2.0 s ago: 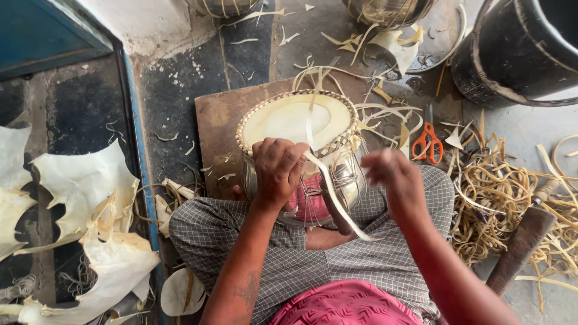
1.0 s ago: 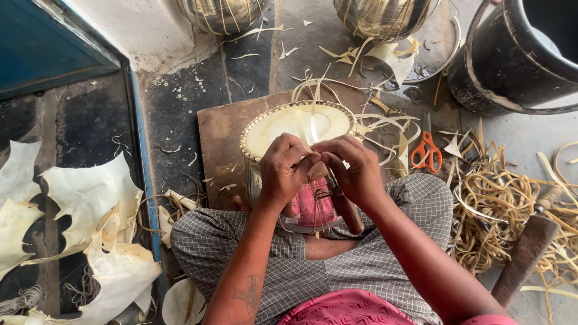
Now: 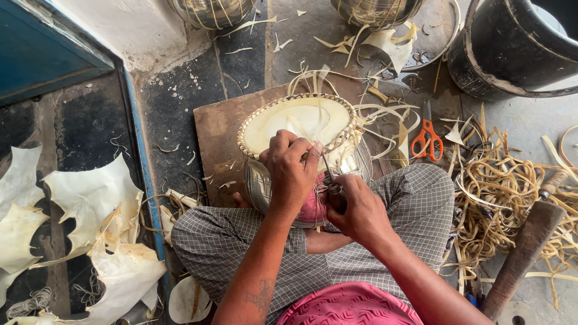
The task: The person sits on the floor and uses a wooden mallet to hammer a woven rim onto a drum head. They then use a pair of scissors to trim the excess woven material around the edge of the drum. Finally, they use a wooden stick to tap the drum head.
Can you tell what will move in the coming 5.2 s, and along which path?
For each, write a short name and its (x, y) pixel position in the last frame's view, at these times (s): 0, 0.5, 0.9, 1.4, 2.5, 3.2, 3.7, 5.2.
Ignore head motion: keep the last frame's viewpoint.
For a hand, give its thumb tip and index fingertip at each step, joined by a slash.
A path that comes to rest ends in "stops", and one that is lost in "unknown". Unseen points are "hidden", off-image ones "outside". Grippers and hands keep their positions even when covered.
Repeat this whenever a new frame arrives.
metal drum with hide head and woven rim: (304, 153) (308, 155) (310, 151) (308, 151) (310, 153) (316, 143) (321, 138) (324, 144)
wooden-handled awl: (334, 190) (337, 187) (339, 184) (341, 181) hidden (366, 186) (366, 174) (365, 171)
pale rawhide lacing strip: (312, 129) (314, 133) (340, 168) (327, 162) (341, 184) (334, 180) (339, 172) (329, 169)
left hand: (322, 147)/(312, 150) (319, 148)/(312, 144) (318, 156)/(315, 144) (315, 157)/(314, 153) (318, 156)/(317, 139) (318, 132)/(311, 135) (320, 130)/(311, 137) (309, 140)/(305, 140)
right hand: (329, 207)/(339, 181) (361, 237)/(358, 215) (359, 183)/(371, 179) (330, 180)/(340, 177) (363, 220)/(365, 189) (375, 198)/(366, 176) (374, 181)/(367, 164) (364, 188)/(361, 166)

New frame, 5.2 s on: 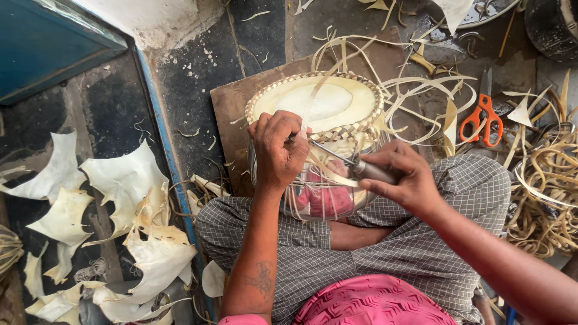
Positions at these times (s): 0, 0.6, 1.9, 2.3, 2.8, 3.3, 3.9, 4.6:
metal drum with hide head and woven rim: (318, 140) (315, 137) (296, 157) (291, 161) (287, 168) (281, 170) (281, 170) (279, 165)
wooden-handled awl: (366, 169) (361, 176) (341, 218) stops
pale rawhide lacing strip: (323, 168) (327, 149) (336, 178) (325, 208) (306, 191) (307, 205) (309, 205) (315, 207)
left hand: (301, 135)/(298, 135) (300, 135)/(300, 120) (317, 171)/(314, 167) (300, 186)/(297, 183) (315, 184)/(299, 180) (289, 176)/(281, 176) (295, 172)/(287, 176) (300, 173)/(291, 171)
right hand: (364, 187)/(364, 162) (347, 182)/(355, 158) (353, 180)/(349, 187) (355, 234)/(355, 231) (320, 186)/(300, 175) (316, 169)/(310, 153) (307, 173)/(303, 160) (354, 180)/(363, 169)

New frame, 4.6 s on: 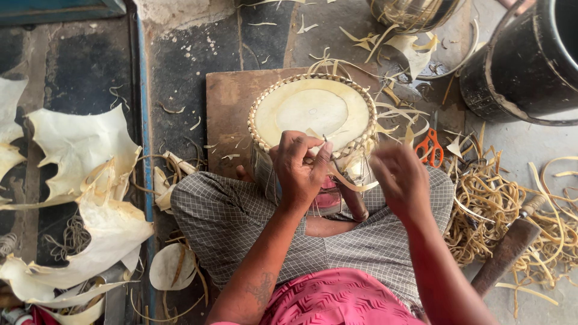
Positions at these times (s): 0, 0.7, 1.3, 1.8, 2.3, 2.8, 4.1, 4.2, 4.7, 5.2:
metal drum with hide head and woven rim: (312, 138) (321, 133) (323, 127) (322, 130) (322, 132) (325, 116) (322, 128) (318, 125) (315, 116) (300, 122)
wooden-handled awl: (350, 193) (357, 179) (369, 183) (369, 183) (358, 180) hidden hidden hidden hidden hidden
pale rawhide lacing strip: (341, 179) (340, 154) (359, 170) (349, 161) (344, 167) hidden (331, 157) (331, 157) (352, 200) (343, 187)
left hand: (332, 146)/(322, 144) (343, 135)/(335, 106) (349, 138)/(350, 120) (346, 144)/(347, 125) (348, 142)/(348, 122) (328, 117)/(324, 114) (335, 156)/(339, 140) (333, 158)/(337, 141) (325, 153)/(337, 146) (315, 169)/(304, 163)
right hand: (373, 161)/(379, 154) (363, 186)/(333, 172) (372, 201)/(404, 178) (375, 158)/(372, 150) (346, 191)/(358, 167) (395, 256)/(401, 241) (342, 164)/(350, 157) (339, 166)/(349, 161) (362, 179)/(371, 182) (422, 148)/(418, 147)

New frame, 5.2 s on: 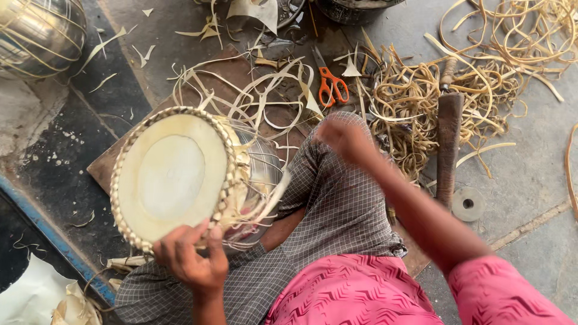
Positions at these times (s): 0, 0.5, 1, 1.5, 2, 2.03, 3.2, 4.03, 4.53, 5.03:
metal drum with hide head and woven rim: (191, 179) (222, 154) (218, 174) (200, 157) stops
orange-handled scissors: (330, 82) (325, 75) (346, 38) (253, 271) (235, 262) (261, 253) (277, 224) (277, 228) (269, 218) (270, 227)
pale rawhide lacing strip: (275, 197) (275, 197) (275, 197) (275, 197) (275, 197) (275, 197) (250, 207) (245, 199) (246, 210) hidden
left hand: (216, 226)/(205, 226) (242, 212)/(240, 220) (224, 224)/(220, 233) (244, 258)/(254, 242) (200, 274)/(219, 250) (204, 268)/(218, 246) (219, 216)/(227, 217) (223, 218)/(229, 220) (221, 221)/(223, 223) unknown
right hand: (321, 134)/(320, 133) (324, 78)/(333, 64) (360, 36)/(363, 27) (272, 261)/(269, 245) (278, 267)/(269, 241) (280, 268)/(273, 240) (302, 249)/(300, 224) (298, 248)/(305, 226) (289, 235)/(293, 220) (291, 249)/(292, 227)

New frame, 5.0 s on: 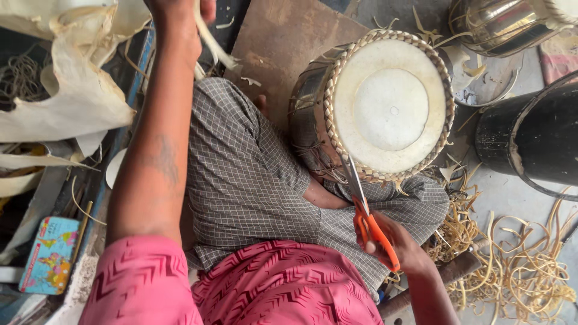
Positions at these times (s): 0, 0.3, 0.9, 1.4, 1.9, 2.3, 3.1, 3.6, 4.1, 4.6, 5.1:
orange-handled scissors: (368, 217) (373, 232) (369, 211) (374, 208) (374, 211) (371, 202) (450, 157) (482, 148) (352, 209) (350, 195) (351, 197)
right hand: (364, 248)/(357, 228) (367, 261)/(366, 244) (363, 242)/(368, 226) (369, 231)/(378, 220) (366, 233)/(375, 221) (364, 225)/(375, 216) (414, 169)/(429, 155) (436, 171)/(446, 164) (333, 233)/(343, 226) (332, 221)/(345, 214) (333, 225)/(346, 216)

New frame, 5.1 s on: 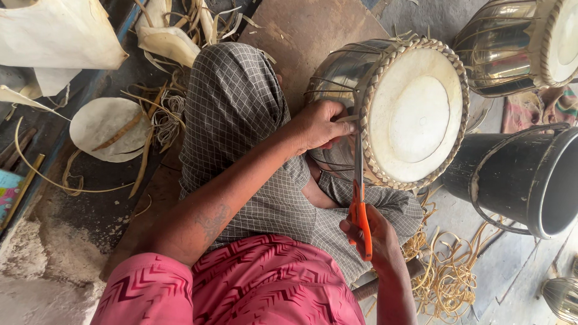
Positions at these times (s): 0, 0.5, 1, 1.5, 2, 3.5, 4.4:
orange-handled scissors: (360, 199) (357, 183) (355, 179) (360, 180) (362, 180) (353, 202) (361, 185)
left hand: (354, 128)/(347, 132) (353, 119)/(352, 132) (353, 120)/(350, 136) (352, 122)/(349, 135) (349, 121)/(347, 132) (331, 86)/(333, 87) (353, 125)/(347, 127)
right hand: (340, 222)/(348, 216) (338, 204)/(345, 202) (336, 202)/(343, 200) (340, 196)/(343, 199) (347, 199)/(344, 199) (339, 220)/(346, 220) (345, 207)/(350, 209)

